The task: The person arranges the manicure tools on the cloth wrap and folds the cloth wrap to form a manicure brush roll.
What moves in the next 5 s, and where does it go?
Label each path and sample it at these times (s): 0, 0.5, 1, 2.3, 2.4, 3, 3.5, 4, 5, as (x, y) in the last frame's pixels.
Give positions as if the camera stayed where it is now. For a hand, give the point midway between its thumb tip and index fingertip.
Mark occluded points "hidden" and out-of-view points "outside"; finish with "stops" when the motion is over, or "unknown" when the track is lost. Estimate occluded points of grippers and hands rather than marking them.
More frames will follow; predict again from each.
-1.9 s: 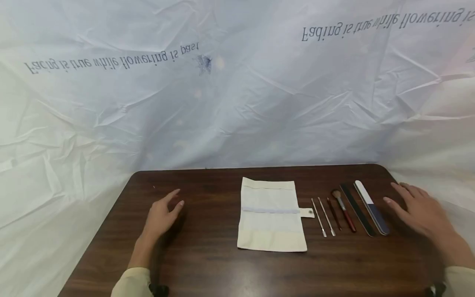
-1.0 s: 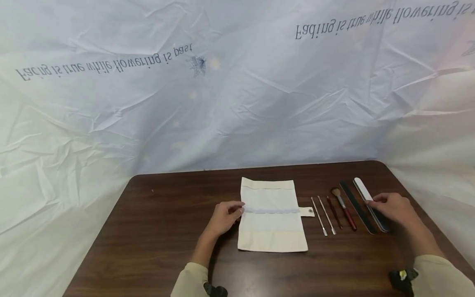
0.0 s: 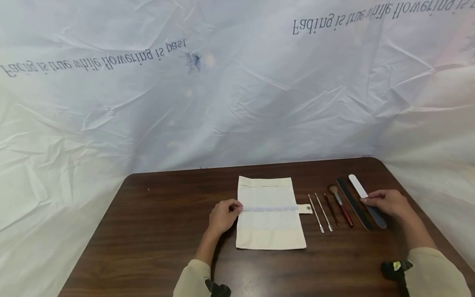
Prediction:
white and blue nail buffer: (361, 193) (356, 185) (303, 180) (254, 183) (254, 184) (248, 200) (248, 200) (249, 200) (247, 211)

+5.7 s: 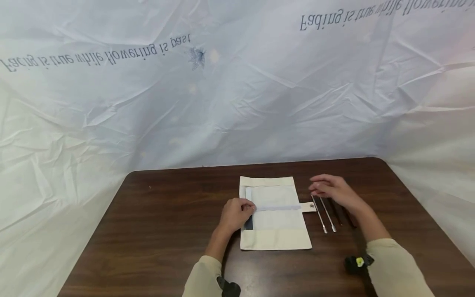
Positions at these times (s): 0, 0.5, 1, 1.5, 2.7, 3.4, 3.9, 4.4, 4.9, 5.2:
black nail file: (358, 204) (358, 204) (357, 203) (358, 203) (330, 183) (272, 184) (264, 183) (261, 192) (260, 202) (260, 202)
right hand: (316, 183) (363, 191) (363, 202) (363, 201) (331, 177) (275, 181) (269, 180) (264, 188) (263, 197) (260, 188)

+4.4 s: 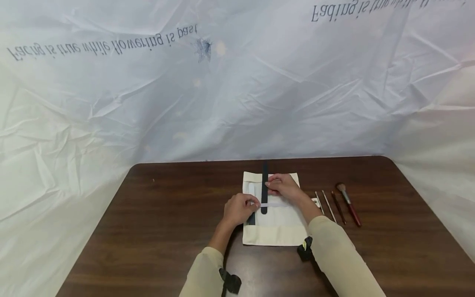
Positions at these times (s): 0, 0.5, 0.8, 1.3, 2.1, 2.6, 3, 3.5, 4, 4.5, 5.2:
black nail file: (265, 187) (264, 197) (264, 198) (264, 196) (265, 207) stops
red-handled dust brush: (349, 203) (349, 203) (349, 203) (349, 203) (349, 203) (349, 203) (349, 203) (348, 204) (351, 204) (334, 187) (280, 185)
left hand: (261, 207) (261, 207) (261, 206) (261, 207) (262, 207) (266, 203) (276, 206) stops
right hand: (268, 184) (267, 192) (264, 183) (266, 178) (267, 194) (284, 189) (327, 183) (354, 193) (352, 198) (334, 177) (283, 175)

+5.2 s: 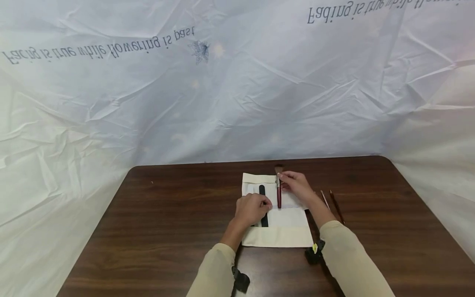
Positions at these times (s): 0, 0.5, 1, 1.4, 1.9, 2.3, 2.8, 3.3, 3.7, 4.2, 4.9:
red-handled dust brush: (278, 186) (277, 185) (274, 196) (275, 204) stops
thin red cuticle tool: (337, 207) (337, 207) (337, 207) (337, 207) (337, 207) (337, 207) (337, 207) (339, 205) (339, 204) (339, 202) (309, 182)
left hand: (274, 207) (273, 207) (274, 207) (273, 206) (275, 206) (284, 206) stops
right hand: (282, 176) (279, 176) (276, 187) (276, 198) (283, 193) (320, 186) (340, 198) (339, 201) (341, 200) (339, 195) (309, 174)

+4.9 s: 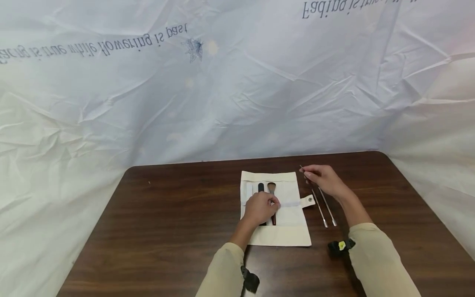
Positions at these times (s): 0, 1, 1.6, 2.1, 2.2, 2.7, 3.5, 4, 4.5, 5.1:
thin red cuticle tool: (307, 181) (281, 190) (280, 209) (284, 205) stops
metal cuticle pusher: (327, 207) (327, 207) (327, 207) (327, 207) (327, 207) (327, 207) (333, 210) (309, 180) (290, 184) (291, 199)
left hand: (282, 206) (282, 207) (282, 212) (282, 211) (283, 211) (284, 209) (290, 212) (291, 210) (291, 206) (290, 200)
right hand: (306, 173) (281, 182) (281, 202) (287, 199) (294, 194) (330, 196) (329, 202) (308, 170) (291, 172) (290, 189)

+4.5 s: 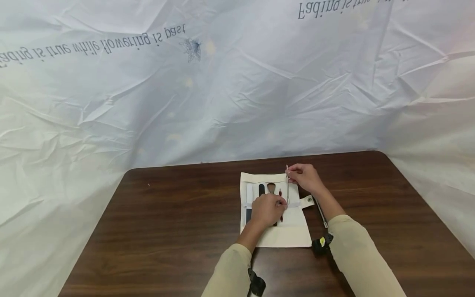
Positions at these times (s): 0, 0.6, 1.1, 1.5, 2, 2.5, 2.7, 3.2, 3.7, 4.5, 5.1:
metal cuticle pusher: (287, 184) (290, 197) stops
metal cuticle pusher: (320, 210) (320, 210) (320, 210) (319, 204) (318, 201) (298, 174) (294, 177) (293, 197) (293, 195) (290, 197) (290, 197)
left hand: (289, 206) (289, 201) (288, 202) (288, 203) (294, 201) (295, 203) (295, 203) (295, 203) (296, 203) (279, 190) (246, 174)
right hand: (289, 173) (288, 189) (294, 185) (317, 190) (317, 191) (301, 164) (296, 166) (295, 186) (296, 188) (309, 182) (309, 243)

